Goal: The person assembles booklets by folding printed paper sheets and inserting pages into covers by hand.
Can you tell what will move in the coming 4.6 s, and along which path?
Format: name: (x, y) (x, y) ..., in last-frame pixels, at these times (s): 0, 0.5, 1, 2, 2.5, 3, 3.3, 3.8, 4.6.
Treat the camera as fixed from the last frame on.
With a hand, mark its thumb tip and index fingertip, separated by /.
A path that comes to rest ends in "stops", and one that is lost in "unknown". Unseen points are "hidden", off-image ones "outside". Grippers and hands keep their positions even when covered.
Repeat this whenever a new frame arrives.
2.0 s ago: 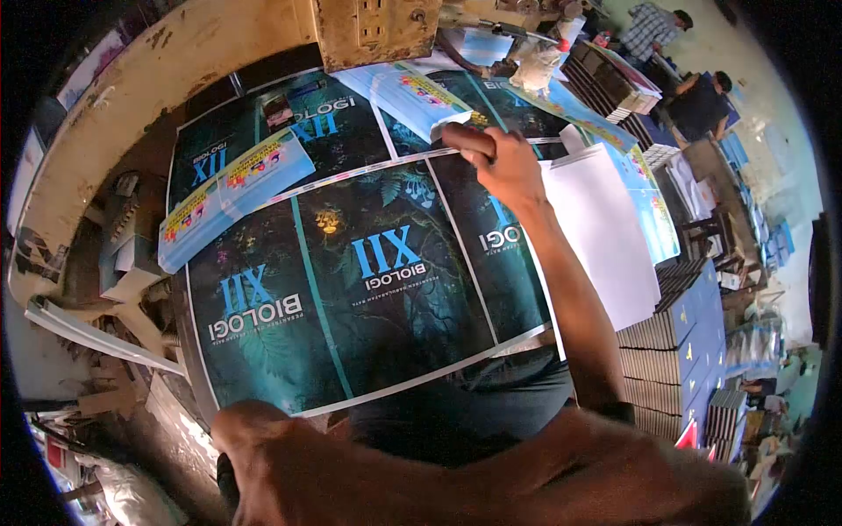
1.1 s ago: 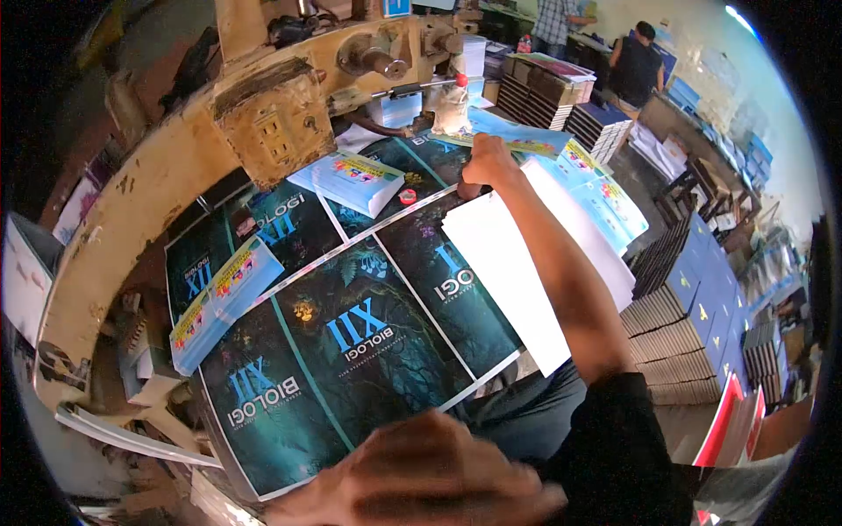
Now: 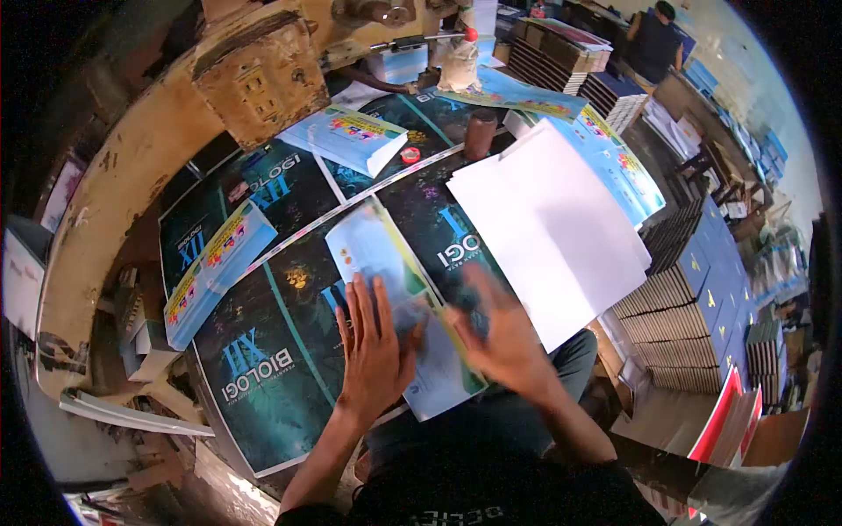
blue printed cover sheet: (405, 309) (348, 262) hidden hidden hidden hidden hidden hidden hidden
blue printed cover sheet: (553, 230) (426, 291) (405, 312) hidden hidden hidden hidden hidden hidden
blue printed cover sheet: hidden (551, 230) (494, 262) (402, 312) (399, 313) (396, 315) hidden hidden hidden
blue printed cover sheet: hidden hidden hidden (563, 223) (563, 223) (536, 228) (402, 313) hidden hidden
blue printed cover sheet: hidden hidden hidden hidden hidden hidden (548, 233) (422, 291) hidden
blue printed cover sheet: hidden hidden hidden hidden hidden hidden hidden (548, 231) (423, 287)
left hand: (417, 337)/(372, 283) (409, 327)/(354, 275) (418, 318)/(372, 277) (360, 248)/(325, 208) (440, 350)/(385, 291) (435, 342)/(387, 289) (412, 327)/(353, 277) (395, 311)/(354, 271) (410, 315)/(341, 261)
right hand: (462, 307)/(476, 264) (473, 302)/(471, 294) (499, 270)/(506, 250) (452, 420)/(413, 358) (469, 368)/(468, 321) (524, 285)/(519, 278) (447, 327)/(456, 318) (440, 306)/(444, 273) (460, 303)/(468, 277)

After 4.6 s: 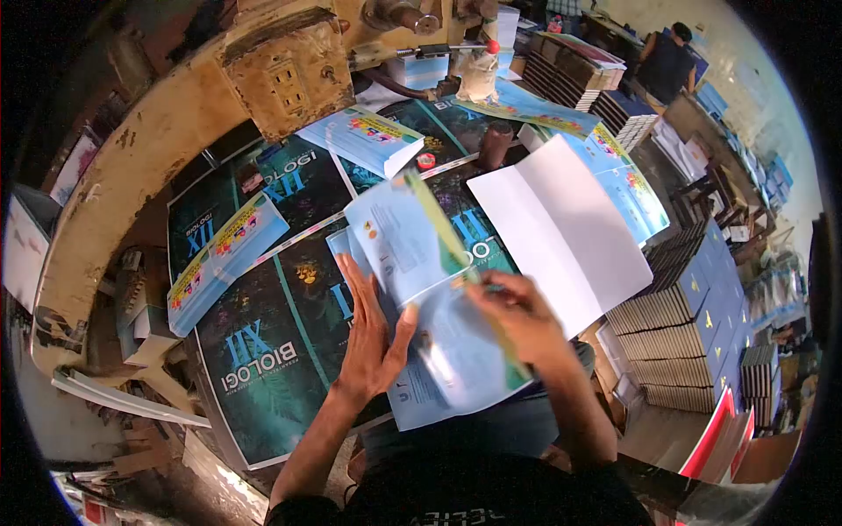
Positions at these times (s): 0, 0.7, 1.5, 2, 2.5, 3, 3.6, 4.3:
blue printed cover sheet: (562, 234) (406, 318) (403, 313) hidden hidden hidden hidden hidden
blue printed cover sheet: hidden (564, 229) (468, 283) hidden hidden hidden hidden hidden
blue printed cover sheet: hidden hidden (557, 233) (408, 311) (412, 310) (400, 316) (387, 319) hidden
blue printed cover sheet: hidden hidden hidden (561, 235) (561, 235) (561, 235) (557, 230) (446, 296)
left hand: (421, 315)/(355, 258) (441, 341)/(390, 271) (402, 312)/(375, 271) (399, 310)/(377, 263) (369, 230)/(343, 200) (371, 256)/(355, 231) (426, 335)/(372, 280) (422, 328)/(372, 280)
right hand: (469, 307)/(478, 283) (444, 330)/(440, 313) (478, 289)/(480, 284) (416, 334)/(431, 285) (413, 421)/(407, 352) (445, 424)/(413, 374) (533, 286)/(558, 258) (465, 323)/(477, 308)

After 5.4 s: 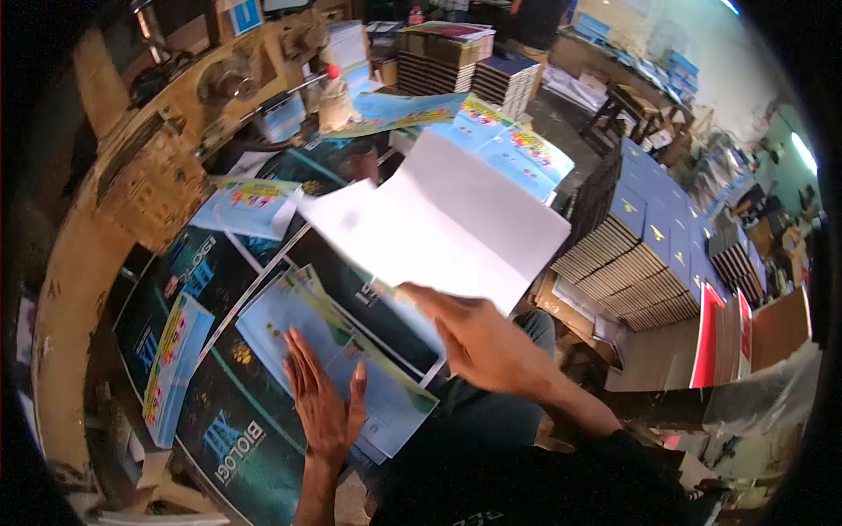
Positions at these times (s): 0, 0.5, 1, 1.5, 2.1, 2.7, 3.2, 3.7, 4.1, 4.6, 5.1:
blue printed cover sheet: (428, 234) (338, 366) hidden hidden hidden hidden hidden hidden hidden hidden hidden
blue printed cover sheet: hidden (457, 211) (338, 356) (333, 362) (328, 357) (336, 353) stops
left hand: (355, 369)/(293, 334) (397, 388)/(306, 336) (349, 368)/(301, 335) (308, 333)/(271, 309) (364, 394)/(329, 360) (374, 396)/(335, 358) stops
right hand: (434, 331)/(413, 283) (449, 285)/(456, 246) (388, 369)/(377, 338) (377, 448)/(354, 365) (385, 431)/(366, 362) (312, 68)/(292, 46) (312, 30)/(295, 11) (301, 11)/outside outside outside (332, 0)/outside

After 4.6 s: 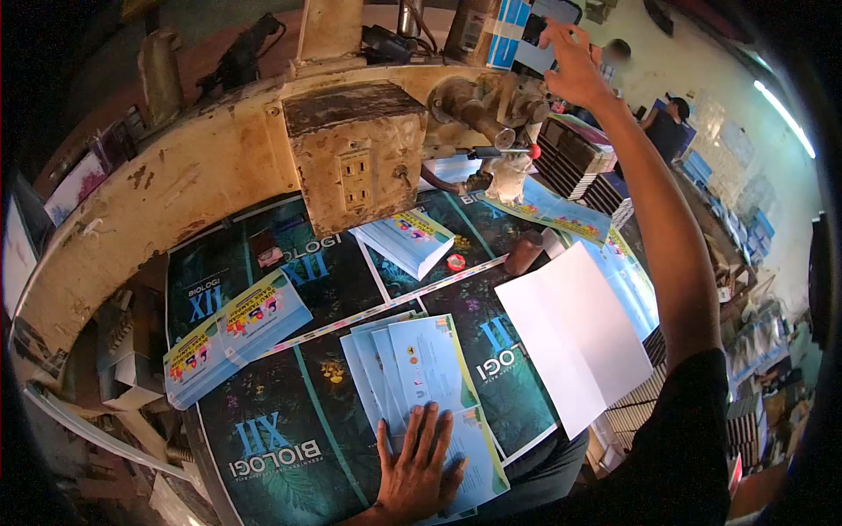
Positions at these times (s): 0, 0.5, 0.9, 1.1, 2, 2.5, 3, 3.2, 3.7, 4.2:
blue printed cover sheet: (445, 410) (446, 410) (444, 411) (445, 411) (461, 419) (476, 413) (444, 413) (441, 414) (447, 422) hidden
blue printed cover sheet: (574, 335) (574, 335) (574, 335) (574, 335) (574, 335) (574, 335) (576, 331) (576, 330) (515, 373) (437, 423)
blue printed cover sheet: hidden hidden hidden hidden hidden hidden hidden hidden (611, 353) (583, 335)
left hand: (466, 464)/(447, 418) (465, 465)/(447, 419) (465, 463)/(448, 418) (464, 464)/(448, 420) (459, 463)/(446, 420) (473, 471)/(451, 408) (480, 465)/(437, 403) (474, 460)/(429, 408) (473, 461)/(426, 403) (483, 463)/(424, 398)
right hand: (553, 67)/(542, 47) (566, 87)/(560, 60) (558, 97)/(547, 69) (573, 82)/(563, 53) unknown

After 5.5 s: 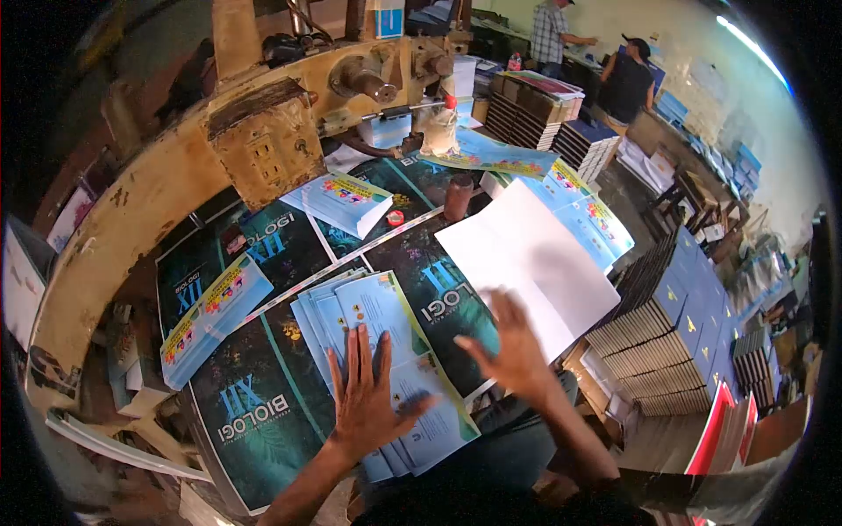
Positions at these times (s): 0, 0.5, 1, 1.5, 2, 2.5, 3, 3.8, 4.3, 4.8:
blue printed cover sheet: (401, 368) (378, 357) hidden hidden hidden hidden hidden hidden hidden hidden
blue printed cover sheet: (529, 266) (445, 313) (394, 369) hidden hidden hidden hidden hidden hidden hidden
blue printed cover sheet: hidden (527, 264) (525, 267) (396, 363) (397, 367) (396, 369) (382, 368) hidden hidden hidden
blue printed cover sheet: hidden hidden hidden (529, 273) (529, 273) (529, 273) (528, 262) (387, 370) hidden hidden
blue printed cover sheet: hidden hidden hidden hidden hidden hidden hidden (524, 264) (392, 361) (389, 375)
left hand: (432, 403)/(380, 336) (422, 384)/(357, 324) (444, 414)/(380, 340) (392, 373)/(368, 330) (339, 300)/(327, 272) (373, 342)/(351, 295) (399, 377)/(360, 337) (431, 401)/(373, 346) (417, 381)/(357, 327) (425, 400)/(388, 342)
right hand: (464, 345)/(483, 304) (498, 352)/(483, 316) (521, 317)/(526, 287) (421, 403)/(441, 350) (434, 469)/(404, 408) (408, 464)/(374, 402) (491, 328)/(516, 293) (493, 318)/(513, 282) (443, 386)/(437, 353) (528, 315)/(524, 293)

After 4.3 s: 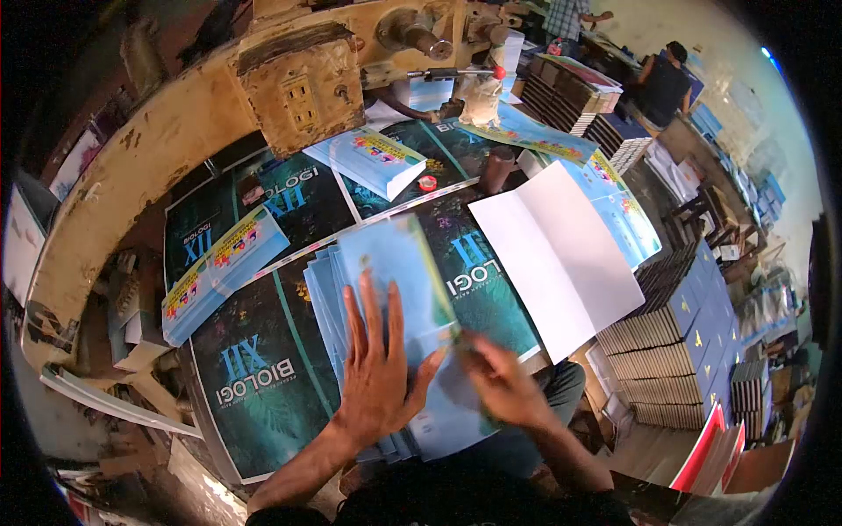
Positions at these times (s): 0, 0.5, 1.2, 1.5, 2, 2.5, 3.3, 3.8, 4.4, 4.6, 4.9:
blue printed cover sheet: (558, 256) (569, 247) (409, 344) hidden hidden hidden hidden hidden hidden hidden hidden
blue printed cover sheet: hidden hidden (568, 250) (428, 329) (394, 341) (383, 341) (379, 347) hidden hidden hidden hidden
blue printed cover sheet: hidden hidden hidden (560, 260) (560, 260) (560, 260) (561, 249) (420, 327) (390, 344) hidden hidden
blue printed cover sheet: hidden hidden hidden hidden hidden hidden hidden (570, 256) (562, 245) (445, 308) (406, 343)
left hand: (441, 360)/(382, 295) (441, 379)/(411, 314) (453, 379)/(399, 308) (441, 347)/(376, 278) (379, 288)/(345, 253) (358, 272)/(338, 244) (437, 378)/(394, 318) (442, 367)/(383, 293) (444, 383)/(391, 314) (440, 360)/(375, 293) (438, 372)/(381, 311)
right hand: (464, 367)/(461, 331) (560, 304)/(558, 280) (546, 308)/(558, 277) (473, 362)/(468, 329) (411, 441)/(423, 369) (420, 447)/(400, 371) (528, 321)/(563, 286) (483, 374)/(477, 331) (559, 333)/(550, 280) (502, 359)/(493, 317) (494, 335)/(515, 291)

